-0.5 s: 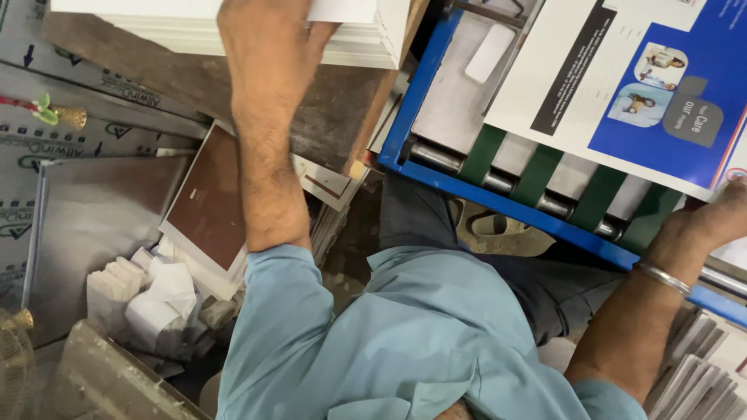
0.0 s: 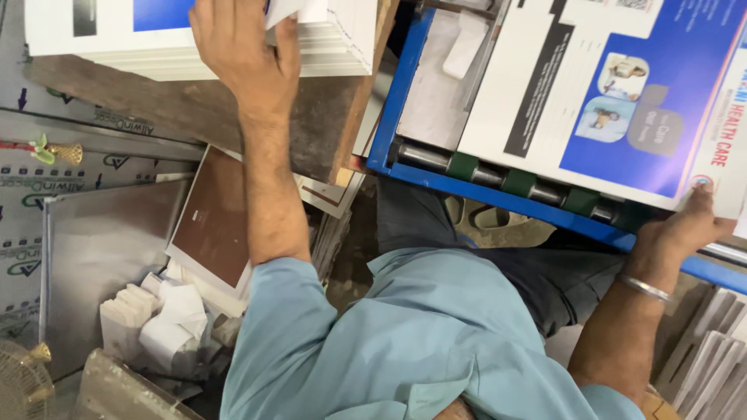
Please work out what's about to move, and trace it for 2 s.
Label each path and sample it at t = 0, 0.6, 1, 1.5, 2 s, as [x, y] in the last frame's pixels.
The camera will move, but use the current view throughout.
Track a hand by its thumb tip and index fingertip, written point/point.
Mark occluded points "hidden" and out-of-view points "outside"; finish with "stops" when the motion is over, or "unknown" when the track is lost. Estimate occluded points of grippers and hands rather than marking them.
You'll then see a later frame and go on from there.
blue and white printed health care sheet: [616, 79] [620, 87] [628, 70] [648, 40] [648, 40]
blue and white printed health care sheet: [158, 13] outside outside outside outside
right hand: [702, 183]/[723, 171] [683, 193]/[700, 181] [684, 157]/[690, 142] [666, 166]/[659, 160] [622, 137]/[615, 128]

